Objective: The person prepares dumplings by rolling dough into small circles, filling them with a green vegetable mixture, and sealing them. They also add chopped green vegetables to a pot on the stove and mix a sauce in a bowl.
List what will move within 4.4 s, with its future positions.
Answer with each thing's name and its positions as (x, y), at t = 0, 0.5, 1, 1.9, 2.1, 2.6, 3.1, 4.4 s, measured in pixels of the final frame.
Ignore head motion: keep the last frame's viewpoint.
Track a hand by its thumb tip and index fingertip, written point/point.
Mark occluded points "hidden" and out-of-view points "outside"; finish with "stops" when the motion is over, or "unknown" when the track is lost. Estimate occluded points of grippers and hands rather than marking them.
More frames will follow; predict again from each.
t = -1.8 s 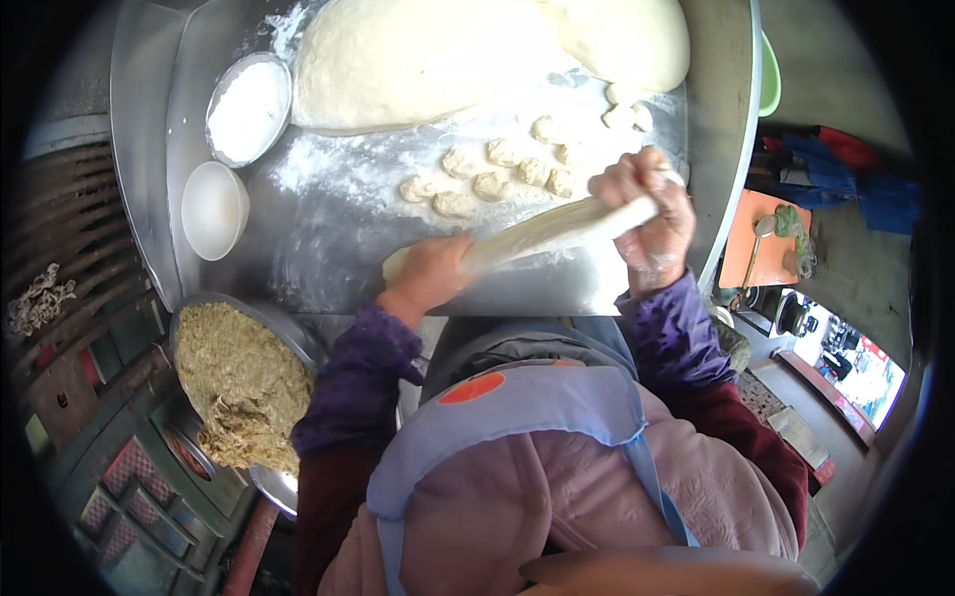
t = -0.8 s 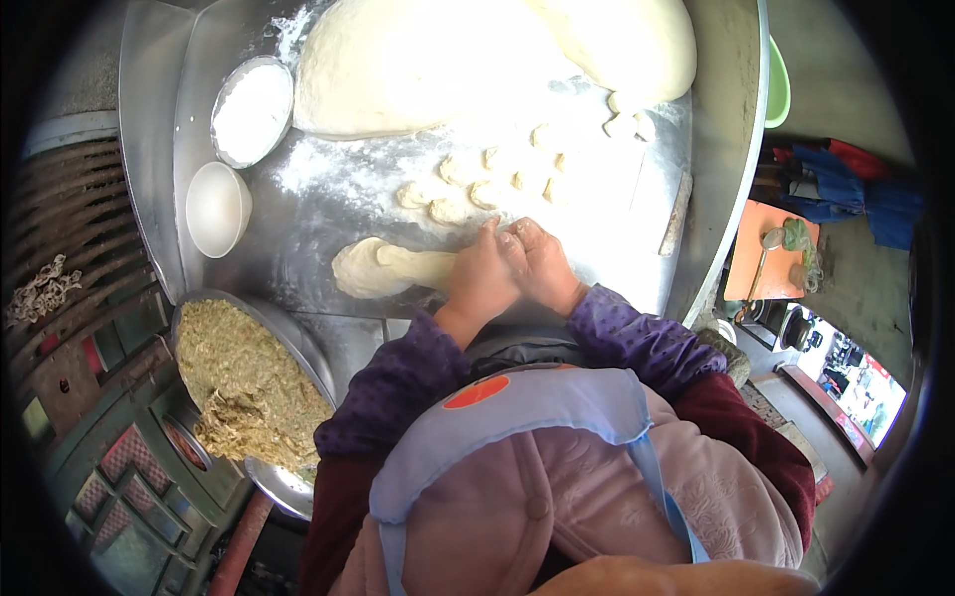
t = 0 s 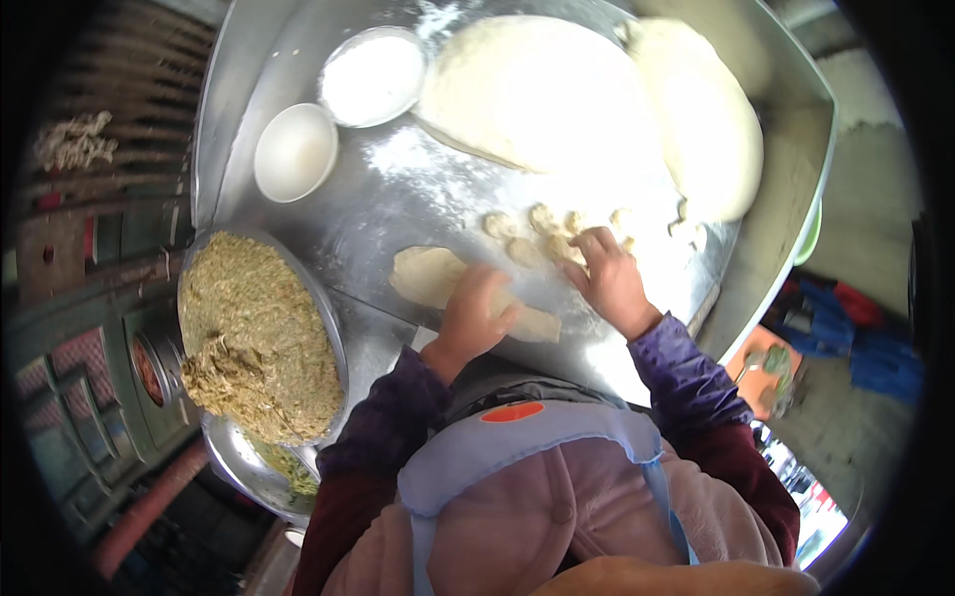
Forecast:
small dough piece: (567, 253) (579, 276) (579, 276) (579, 276) (579, 276) hidden hidden hidden
left hand: (514, 309)/(508, 283) (371, 125)/(366, 117) (426, 190)/(415, 179) (446, 238)/(445, 236) (411, 331)/(413, 332) (278, 488)/(277, 482) (281, 476)/(281, 481) (547, 258)/(541, 200)
right hand: (569, 262)/(576, 245) (355, 96)/(352, 77) (556, 218)/(549, 210) (662, 235)/(652, 219) (643, 226)/(654, 198) (555, 245)/(559, 197) (481, 255)/(481, 203) (541, 273)/(560, 213)

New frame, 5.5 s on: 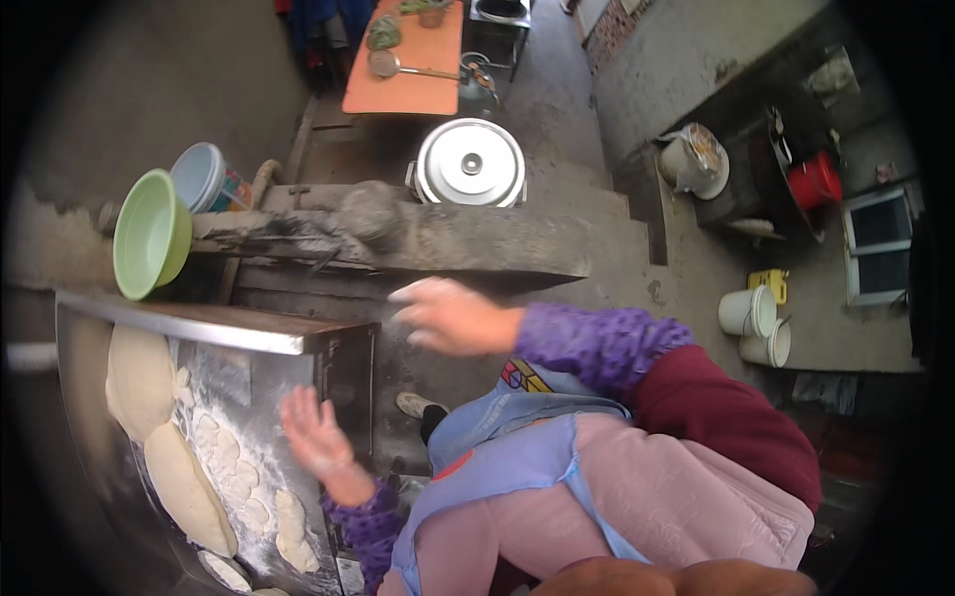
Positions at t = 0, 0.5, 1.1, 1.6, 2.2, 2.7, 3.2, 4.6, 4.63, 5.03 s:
domed steel pot lid with black knob: hidden outside outside outside outside outside outside (469, 22) (466, 29) (417, 57)
left hand: (282, 420)/(286, 395) (512, 263)/(519, 267) (532, 230)/(533, 252) (523, 129)/(523, 142) (511, 69)/(511, 79) (549, 45)/(551, 54) (556, 46)/(558, 53) (514, 83)/(513, 87) (512, 81)/(511, 86) (463, 46)/(459, 49)
right hand: (419, 340)/(403, 319) (710, 207)/(708, 203) (684, 131)/(684, 131) (604, 62)/(602, 61) outside (504, 6)/(503, 7) (503, 2)/(498, 2) (475, 14)/(474, 14) (470, 21)/(468, 21) (433, 22)/(427, 21)

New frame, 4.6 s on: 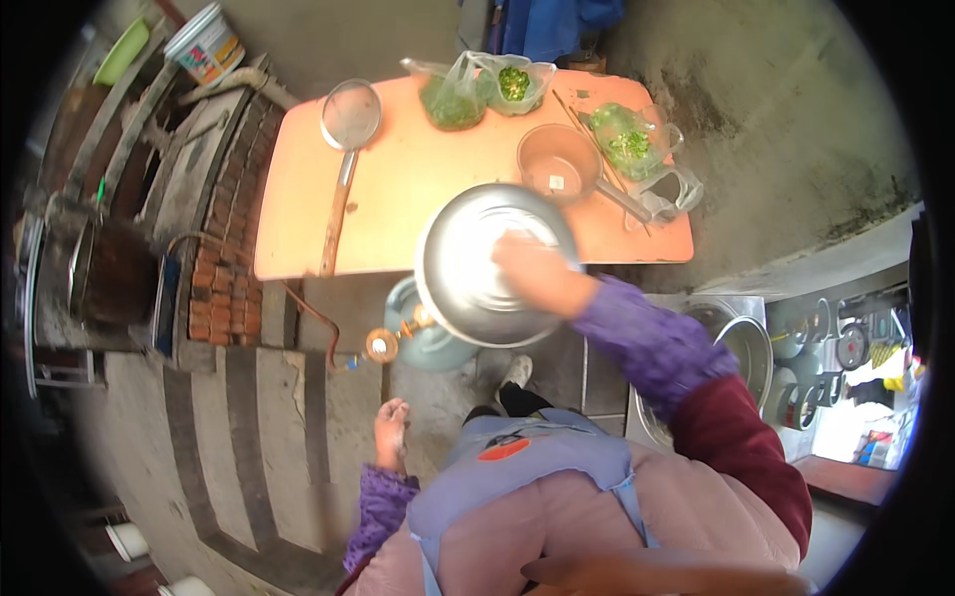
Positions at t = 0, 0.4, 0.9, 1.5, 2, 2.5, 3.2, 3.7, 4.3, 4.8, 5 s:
domed steel pot lid with black knob: (495, 265) (393, 171) stops
clear bag of chopped leafy greens: (627, 139) (627, 139) (631, 146) (627, 114) (623, 131) (615, 136) (622, 117) (627, 122) (623, 123) (626, 125) (655, 130)
handful of chopped greens: hidden hidden hidden hidden hidden hidden (637, 133) (708, 170) (732, 356) stops
left hand: (402, 407)/(401, 404) (424, 268)/(424, 261) (625, 128)/(625, 117) (595, 109)/(597, 102) (591, 126)/(589, 121) (584, 114)/(586, 109) (597, 94)/(592, 91) (602, 103)/(600, 91) (594, 105)/(593, 100) (619, 103)/(619, 94) (675, 129)/(675, 118)
right hand: (513, 266)/(511, 262) (497, 164)/(501, 147) (660, 164)/(663, 171) (663, 114)/(666, 115) (602, 129)/(607, 122) (604, 155)/(607, 137) (634, 122)/(629, 118) (710, 162)/(709, 155) (762, 302)/(762, 301) (633, 127)/(634, 129) (646, 136)/(644, 133)

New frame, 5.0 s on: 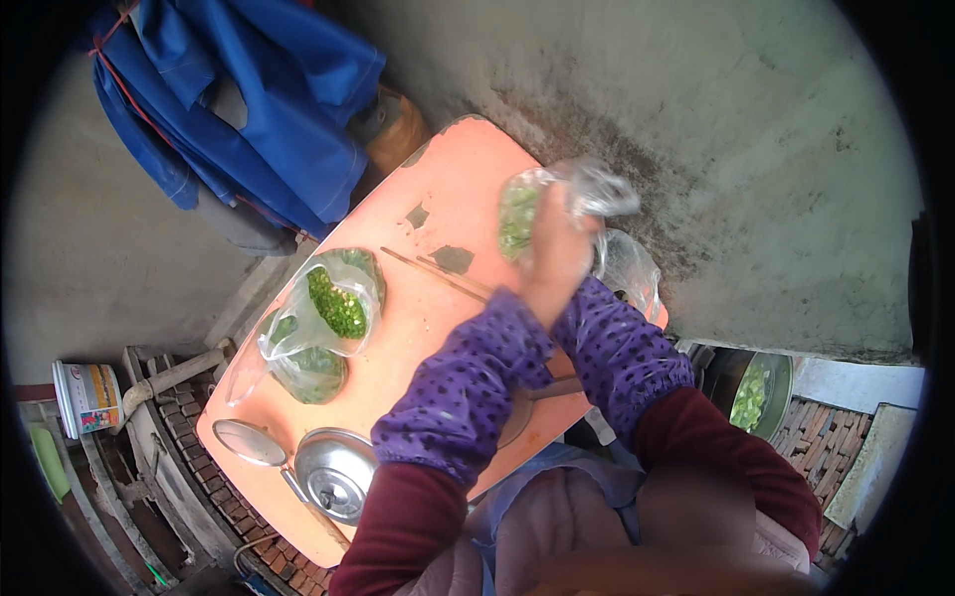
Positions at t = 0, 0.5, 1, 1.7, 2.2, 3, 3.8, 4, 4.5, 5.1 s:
clear bag of chopped leafy greens: (545, 209) (524, 211) (500, 216) (487, 217) (476, 209) (494, 223) (489, 205) stops
handful of chopped greens: hidden hidden (511, 220) (691, 313) (746, 403) hidden hidden hidden hidden hidden
small clear bag of dark seaweed: (630, 268) (630, 268) (630, 268) (630, 268) (630, 268) (616, 280) (595, 273) (599, 275) (608, 281) (611, 287)
left hand: (581, 214)/(571, 192) (509, 173)/(509, 151) (460, 175)/(460, 158) (444, 169)/(448, 156) (450, 181)/(443, 166) (438, 206)/(439, 194) (488, 284)/(484, 242) (508, 341)/(517, 304) (509, 408)/(514, 381) (575, 468)/(582, 449)
right hand: (534, 210)/(526, 199) (531, 191)/(513, 172) (530, 196)/(508, 195) (719, 300)/(690, 272) (771, 396)/(772, 387) (604, 314)/(594, 305) (587, 291)/(586, 282) (593, 291)/(589, 282) (641, 262)/(638, 255) (822, 406)/(825, 393)

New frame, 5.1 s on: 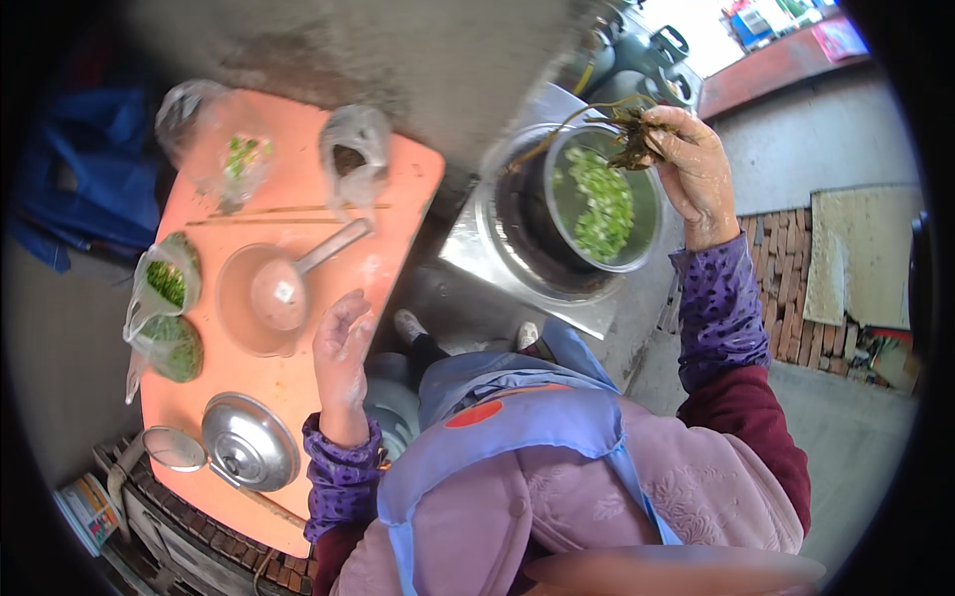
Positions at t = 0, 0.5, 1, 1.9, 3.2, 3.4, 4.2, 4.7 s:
clump of dark seaweed strips: (633, 131) (607, 205) stops
left hand: (367, 329)/(362, 305) (533, 354)/(525, 335) (530, 347)/(516, 339) (580, 399)/(573, 398) (564, 496)/(565, 497) (553, 515)/(549, 515) (311, 480)/(298, 482) (226, 444)/(209, 444)
right hand: (648, 137)/(641, 120) (642, 185)/(637, 173) (641, 196)/(623, 190) (592, 133)/(581, 125) (650, 143)/(642, 136) (632, 141)/(624, 135) (635, 155)/(628, 153) (653, 200)/(645, 187)

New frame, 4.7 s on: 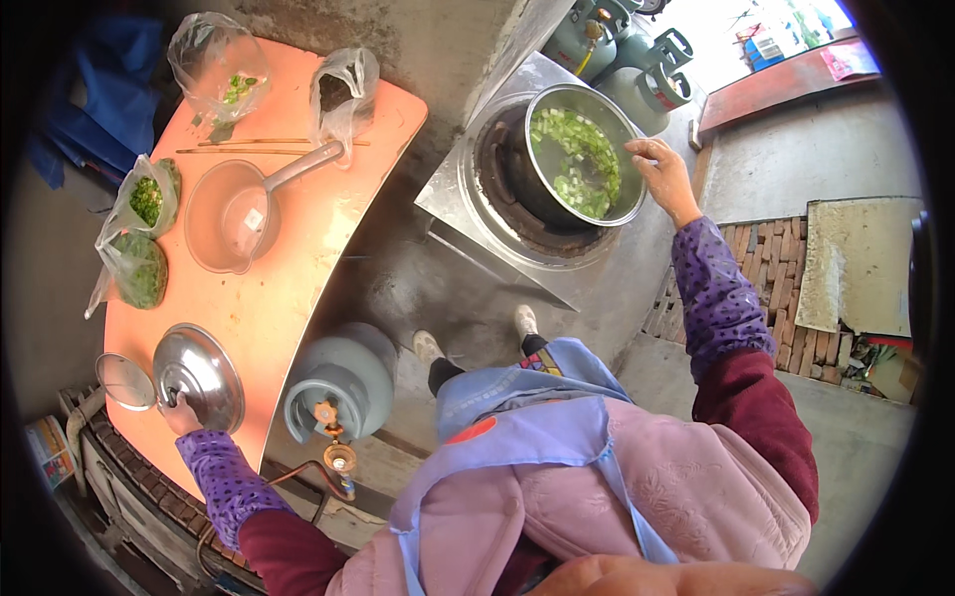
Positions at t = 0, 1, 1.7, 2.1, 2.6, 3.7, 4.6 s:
domed steel pot lid with black knob: (197, 380) (604, 150) (651, 206) hidden hidden hidden hidden
left hand: (179, 391)/(163, 390) (580, 138)/(582, 120) (602, 295)/(569, 270) outside outside outside outside
right hand: (639, 161)/(631, 148) (710, 278)/(709, 273) (620, 304)/(608, 295) outside outside outside outside

